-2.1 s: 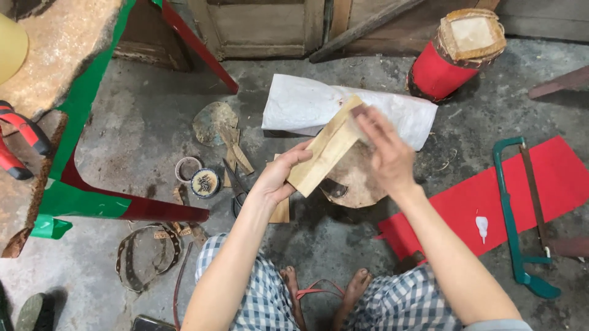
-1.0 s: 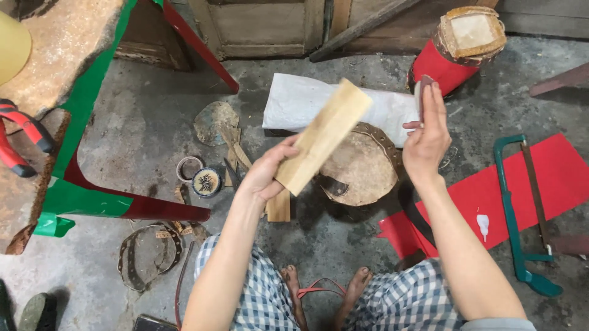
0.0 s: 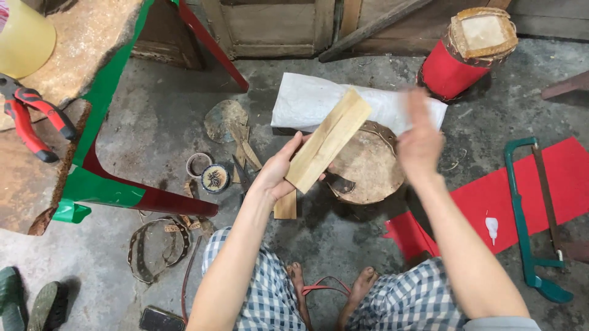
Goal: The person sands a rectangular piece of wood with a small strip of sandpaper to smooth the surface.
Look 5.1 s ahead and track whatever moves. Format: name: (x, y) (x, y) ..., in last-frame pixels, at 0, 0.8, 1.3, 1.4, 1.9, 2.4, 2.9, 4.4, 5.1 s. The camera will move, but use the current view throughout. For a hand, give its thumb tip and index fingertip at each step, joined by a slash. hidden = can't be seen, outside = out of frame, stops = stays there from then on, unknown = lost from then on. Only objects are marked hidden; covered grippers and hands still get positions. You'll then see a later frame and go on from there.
folded reddish-brown sandpaper: (410, 103) (327, 132) (353, 108) (384, 96) (389, 95) (385, 95) (326, 134) (298, 166) (379, 102)
left hand: (303, 134)/(321, 137) (317, 147)/(322, 139) (315, 146)/(321, 137) (314, 146)/(320, 137) (318, 149)/(323, 140) (319, 147)/(325, 139) (319, 148)/(324, 142) (322, 143)/(325, 134) (319, 143)/(323, 138)
right hand: (411, 134)/(413, 92) (349, 142)/(321, 124) (373, 137)/(345, 107) (395, 123)/(376, 91) (397, 124)/(381, 90) (392, 122)/(380, 95) (337, 154)/(320, 135) (322, 187)/(301, 175) (397, 131)/(375, 100)

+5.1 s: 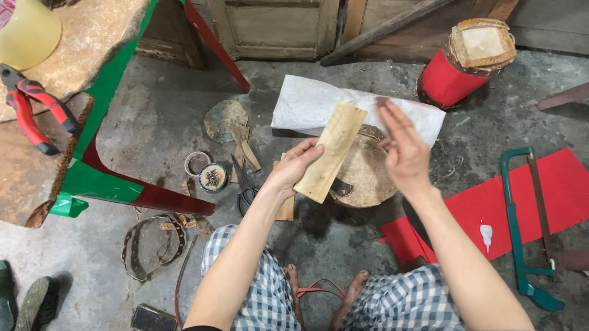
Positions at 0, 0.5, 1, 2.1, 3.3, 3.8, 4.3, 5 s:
wide rectangular wooden slat: (330, 152) (322, 144) (322, 143) (328, 145) (321, 150) (319, 149) (325, 147) (326, 158)
folded reddish-brown sandpaper: (382, 109) (324, 153) (327, 148) (298, 182) (383, 107) (286, 189) (293, 176) (356, 108)
left hand: (321, 148)/(325, 144) (302, 137)/(318, 140) (304, 136)/(321, 143) (311, 137)/(326, 145) (319, 139)/(334, 136) (317, 142)/(322, 126) (324, 145)/(330, 132) (326, 152)/(334, 137)
right hand: (399, 139)/(379, 107) (348, 166)/(323, 153) (357, 164)/(328, 150) (326, 192)/(301, 185) (401, 141)/(384, 108) (309, 200)/(280, 190) (319, 189)/(296, 182) (374, 128)/(352, 107)

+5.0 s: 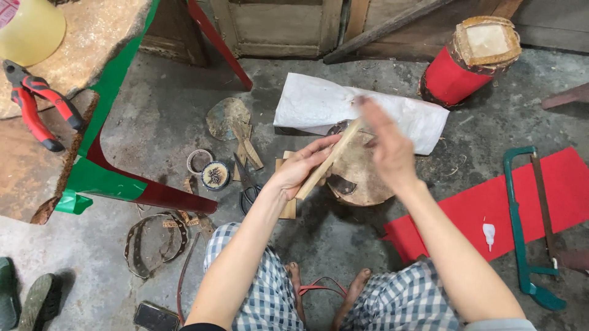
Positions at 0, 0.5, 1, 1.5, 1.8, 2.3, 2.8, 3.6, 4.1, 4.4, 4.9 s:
wide rectangular wooden slat: (329, 158) (325, 149) (322, 151) (320, 160) (314, 154) (312, 154) (311, 157) (318, 157) (320, 160) stops
folded reddish-brown sandpaper: (361, 108) (322, 145) (318, 150) (295, 181) (316, 158) (345, 126) (350, 121) (289, 192) (293, 184) (375, 111) (387, 109)
left hand: (330, 152)/(338, 137) (318, 151)/(323, 138) (317, 137)/(321, 131) (319, 137)/(338, 148) (312, 127)/(330, 137) (314, 130)/(330, 142) (316, 129)/(331, 142) (318, 132)/(333, 148) (320, 136)/(335, 155) (321, 139)/(336, 161) (321, 132)/(338, 152)
right hand: (379, 128)/(358, 107) (343, 179)/(316, 148) (344, 166)/(317, 153) (319, 199)/(298, 188) (333, 194)/(307, 165) (363, 147)/(341, 131) (369, 144)/(352, 124) (318, 205)/(292, 199) (320, 198)/(295, 191) (389, 136)/(371, 112) (401, 132)/(379, 102)

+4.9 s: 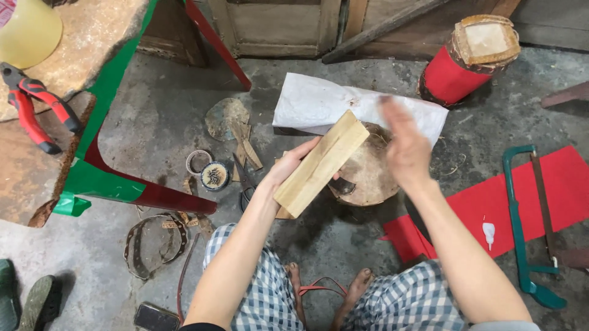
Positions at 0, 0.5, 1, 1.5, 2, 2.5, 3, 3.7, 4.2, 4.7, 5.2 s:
folded reddish-brown sandpaper: (387, 109) (285, 186) (354, 120) (405, 101) (343, 121) (380, 103) (370, 118) (308, 177) (292, 187) (290, 193) (296, 174)
left hand: (321, 132)/(338, 152) (314, 134)/(328, 144) (320, 139)/(325, 130) (321, 140)/(326, 128) (324, 146)/(328, 141) (322, 141)/(325, 137) (308, 129)/(330, 137) (302, 130)/(330, 141) (310, 127)/(333, 142) (309, 132)/(336, 148) (322, 130)/(341, 146)
right hand: (402, 132)/(378, 102) (317, 202)/(289, 196) (369, 140)/(350, 121) (416, 130)/(406, 96) (380, 137)/(360, 114) (395, 131)/(378, 101) (379, 135)/(373, 111) (335, 196)/(310, 185) (325, 212)/(297, 197) (321, 204)/(298, 201) (320, 196)/(299, 180)

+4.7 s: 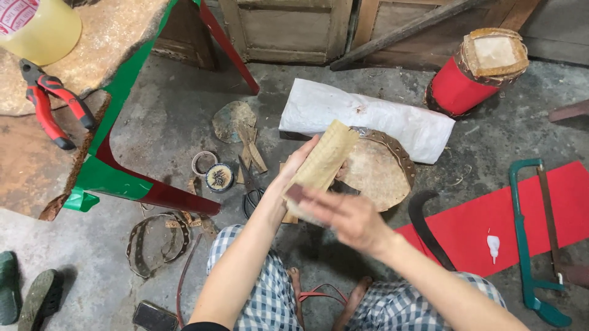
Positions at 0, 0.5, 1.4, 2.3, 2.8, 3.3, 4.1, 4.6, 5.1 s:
wide rectangular wooden slat: (321, 168) (322, 168) (314, 172) (293, 210) (296, 198) (294, 206) stops
folded reddish-brown sandpaper: (296, 198) (303, 179) (389, 121) (449, 122) (441, 127) (432, 124) (428, 126) (441, 126) (444, 118)
narrow wooden strip: (253, 150) (253, 150) (253, 150) (253, 150) (253, 150) (253, 150) (251, 144) (331, 145) (388, 163)
left hand: (316, 138)/(343, 155) (330, 136)/(348, 153) (318, 137)/(339, 152) (283, 197)/(280, 192) (286, 192)/(280, 180) (268, 172)/(262, 164) (252, 158)/(256, 150) (264, 150)/(274, 141) (319, 159)/(331, 158)
right hand: (327, 210)/(304, 207) (327, 202)/(306, 186) (400, 148)/(389, 121) (462, 149)/(450, 120) (454, 152)/(442, 126) (445, 147)/(432, 122) (441, 153)/(429, 126) (449, 145)/(447, 122) (445, 133)/(449, 130)

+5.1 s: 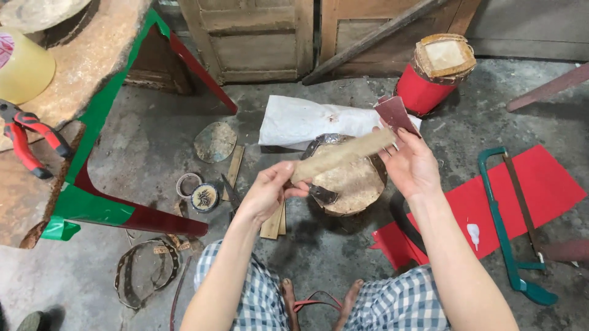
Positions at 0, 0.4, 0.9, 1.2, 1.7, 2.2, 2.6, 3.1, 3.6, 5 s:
folded reddish-brown sandpaper: (396, 116) (387, 121) (332, 157) (322, 159) (388, 125) (348, 139) (309, 156) (327, 137) (376, 117) (376, 124)
narrow wooden strip: (339, 156) (340, 167) (327, 150) (321, 143) (323, 139) (338, 157) (340, 180) (322, 148) (319, 145) (330, 164)
left hand: (291, 165)/(302, 163) (307, 186)/(314, 176) (296, 175)/(303, 166) (293, 174)/(300, 164) (294, 174)/(301, 163) (319, 179)/(310, 159) (312, 177)/(319, 174) (293, 162)/(304, 154) (286, 161)/(296, 152) (301, 163)/(312, 160)
right hand: (399, 128)/(402, 126) (389, 130)/(391, 121) (348, 167)/(332, 159) (350, 157)/(331, 147) (391, 136)/(383, 130) (346, 141)/(337, 130) (332, 167)/(310, 155) (345, 159)/(328, 141) (384, 119)/(378, 109) (383, 135)/(378, 115)

